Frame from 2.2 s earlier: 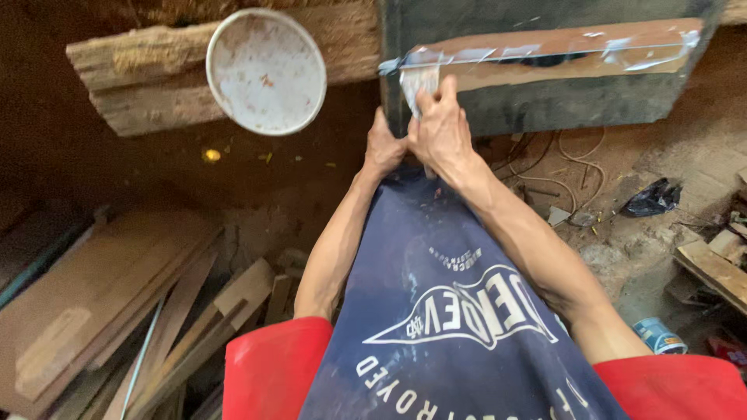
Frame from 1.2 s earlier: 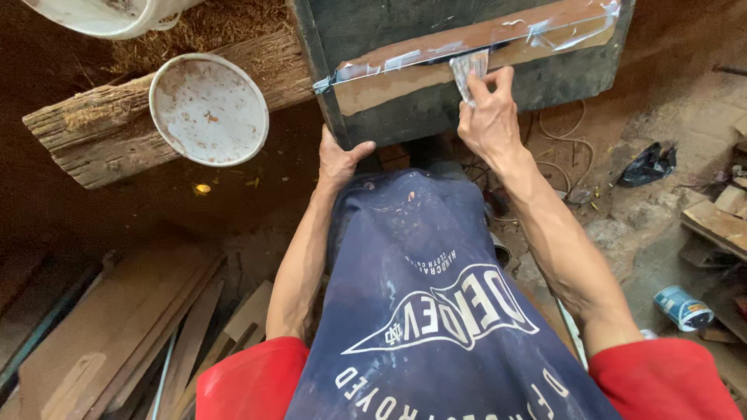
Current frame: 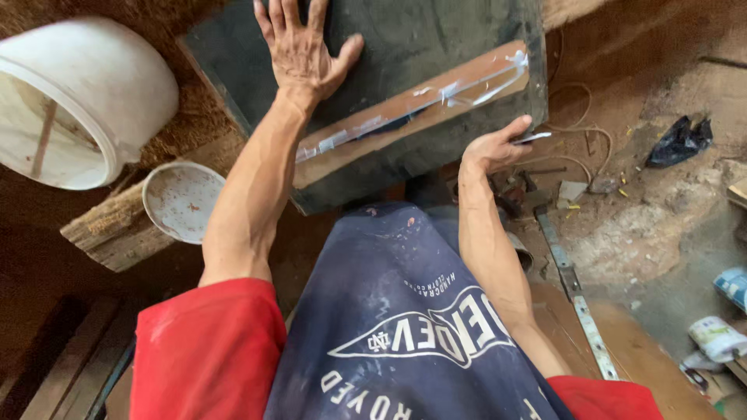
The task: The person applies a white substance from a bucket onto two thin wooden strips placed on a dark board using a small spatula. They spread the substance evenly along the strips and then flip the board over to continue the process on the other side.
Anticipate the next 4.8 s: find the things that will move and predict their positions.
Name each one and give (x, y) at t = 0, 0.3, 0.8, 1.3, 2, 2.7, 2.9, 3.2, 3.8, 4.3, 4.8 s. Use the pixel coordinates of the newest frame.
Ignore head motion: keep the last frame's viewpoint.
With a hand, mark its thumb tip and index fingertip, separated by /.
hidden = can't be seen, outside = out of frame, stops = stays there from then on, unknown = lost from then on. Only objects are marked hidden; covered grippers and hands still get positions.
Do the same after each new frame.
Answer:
dark board with wooden strips: (373, 64) (377, 59) (394, 58) (392, 61) (398, 53) (385, 90) (387, 83) (379, 57) (368, 46) (376, 52) (385, 46)
small metal spatula: (525, 139) (534, 123) (437, 107) (425, 98) (322, 136) (463, 76) (521, 70) (536, 57) (448, 94) (420, 105) (419, 116)
right hand: (529, 112)/(528, 129) (529, 100)/(548, 121) (439, 123)/(440, 91) (421, 115)/(422, 97) (352, 151)/(321, 140) (476, 95)/(466, 88) (532, 83)/(519, 76) (550, 74)/(539, 58) (447, 107)/(447, 81) (419, 124)/(417, 110) (413, 129)/(415, 119)

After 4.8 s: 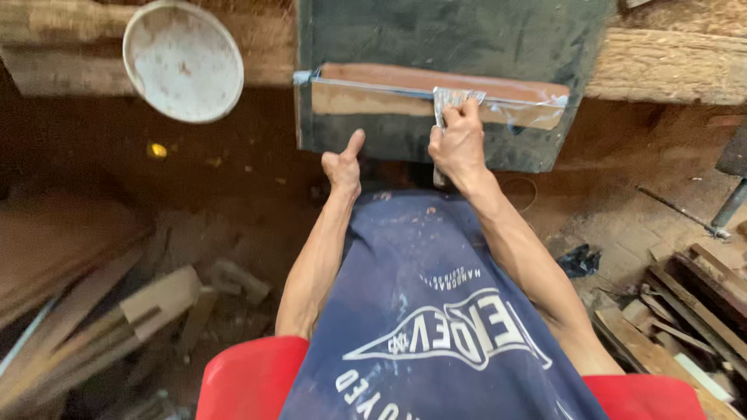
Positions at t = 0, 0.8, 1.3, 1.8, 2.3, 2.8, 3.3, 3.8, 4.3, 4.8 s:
dark board with wooden strips: (449, 41) (481, 1) (492, 29) (462, 50) (452, 39) (455, 30) (470, 3) (462, 10) (436, 37) (446, 22)
small metal spatula: (449, 119) (436, 64) (491, 68) (527, 94) (440, 104) (393, 93) (353, 83) (338, 71) (500, 87) (540, 106)
left hand: (360, 133)/(356, 144) (392, 121)/(389, 144) (390, 124)/(386, 144) (369, 121)/(364, 125) (362, 119)/(360, 128) (370, 119)/(361, 152) (376, 120)/(379, 135) (379, 121)/(375, 133) (354, 123)/(352, 127) (356, 114)/(350, 113)
right hand: (439, 128)/(444, 120) (446, 63)/(438, 53) (511, 70)/(499, 61) (546, 111)/(527, 92) (433, 121)/(434, 113) (386, 110)/(387, 104) (348, 101)/(349, 94) (353, 101)/(339, 83) (497, 106)/(495, 100) (530, 132)/(530, 115)

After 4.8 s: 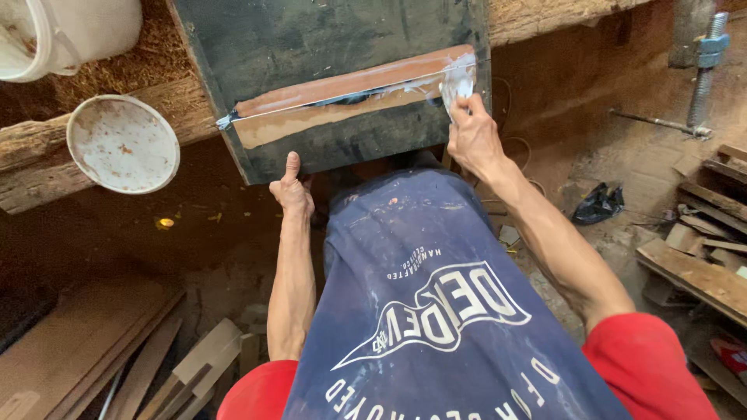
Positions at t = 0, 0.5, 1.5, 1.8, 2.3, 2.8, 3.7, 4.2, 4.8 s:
dark board with wooden strips: (338, 47) (340, 41) (352, 38) (354, 35) (329, 46) (323, 52) (326, 48) (318, 62) (120, 8)
small metal spatula: (460, 93) (473, 76) (444, 97) (451, 72) (384, 112) (364, 116) (415, 138) (484, 104) (477, 137)
left hand: (293, 154)/(292, 153) (292, 154)/(291, 153) (303, 154)/(303, 156) (308, 155)/(308, 158) (336, 154)/(331, 146) (333, 154)/(331, 149) (337, 154)/(331, 146) (338, 152)/(331, 146) (92, 50)/(98, 57)
right hand: (459, 121)/(453, 105) (477, 97)/(471, 88) (444, 113)/(441, 105) (458, 94)/(451, 75) (383, 136)/(380, 120) (361, 133)/(361, 125) (412, 135)/(413, 125) (478, 100)/(484, 92) (473, 129)/(480, 126)

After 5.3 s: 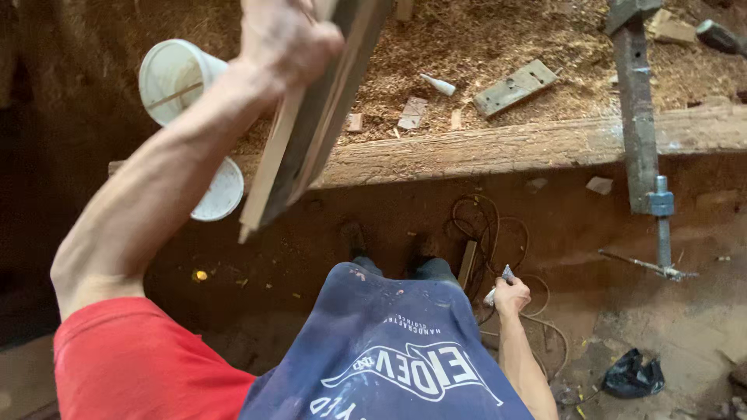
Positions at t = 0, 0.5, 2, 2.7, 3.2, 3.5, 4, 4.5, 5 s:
dark board with wooden strips: (321, 93) (438, 187) (387, 185) (393, 180) (396, 174) (392, 168) (296, 163) stops
small metal spatula: (502, 283) (531, 300) (494, 272) (460, 272) (466, 266) (478, 265) (359, 182) (153, 105) (154, 99)
left hand: (324, 33)/(320, 38) (438, 270)/(455, 246) (363, 170)/(351, 145) (342, 146)/(330, 107) (349, 141)/(339, 103) (337, 153)/(313, 123) (257, 262)/(251, 259) (234, 255)/(237, 251) (238, 251)/(240, 245)
right hand: (499, 274)/(504, 273) (530, 290)/(535, 287) (481, 260)/(489, 272) (463, 257)/(457, 273) (466, 251)/(459, 268) (475, 248)/(472, 262) (353, 201)/(359, 182) (169, 116)/(169, 105) (158, 101)/(167, 97)

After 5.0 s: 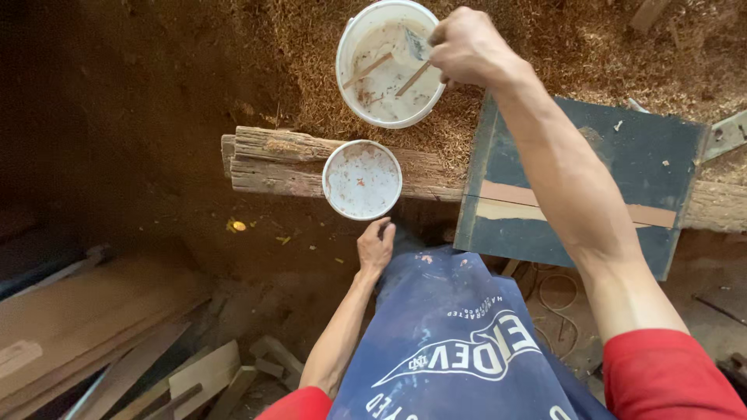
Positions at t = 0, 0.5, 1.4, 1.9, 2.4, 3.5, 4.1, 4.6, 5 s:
dark board with wooden strips: (589, 181) (589, 181) (620, 188) (617, 189) (610, 192) (589, 160) (599, 168) stops
small metal spatula: (420, 49) (566, 154) (570, 223) (586, 224) (587, 224) (394, 44) (571, 188) (534, 202) (549, 196)
left hand: (392, 225)/(388, 218) (450, 218)/(434, 204) (483, 215)/(450, 203) (480, 216)/(450, 202) (477, 220)/(447, 210) (495, 218)/(460, 209) (493, 212)/(458, 198) stops
right hand: (435, 56)/(432, 49) (580, 179)/(576, 156) (566, 240)/(571, 223) (584, 236)/(584, 228) (579, 239)/(577, 227) (408, 53)/(408, 53) (576, 206)/(571, 185) (529, 225)/(531, 207) (539, 221)/(537, 206)

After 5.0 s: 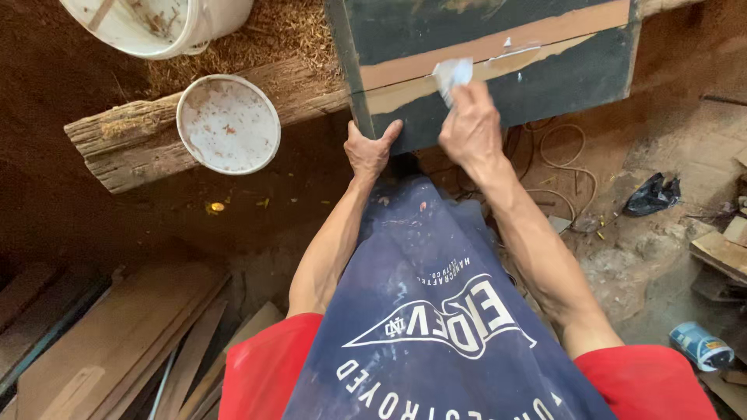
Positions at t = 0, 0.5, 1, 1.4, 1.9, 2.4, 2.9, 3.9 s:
dark board with wooden strips: (481, 26) (487, 17) outside outside (494, 32) (485, 26) (461, 4) (461, 4)
small metal spatula: (455, 84) (388, 82) outside outside (438, 82) (260, 12) outside outside
left hand: (399, 124)/(368, 121) (410, 131)/(374, 131) (412, 119)/(382, 120) (412, 124)/(383, 124) (391, 123)/(378, 128) (390, 132)/(358, 120) (221, 53)/(201, 54) (201, 42)/(189, 44)
right hand: (453, 121)/(446, 102) (392, 109)/(389, 81) outside outside (445, 98)/(441, 74) (298, 45)/outside outside outside

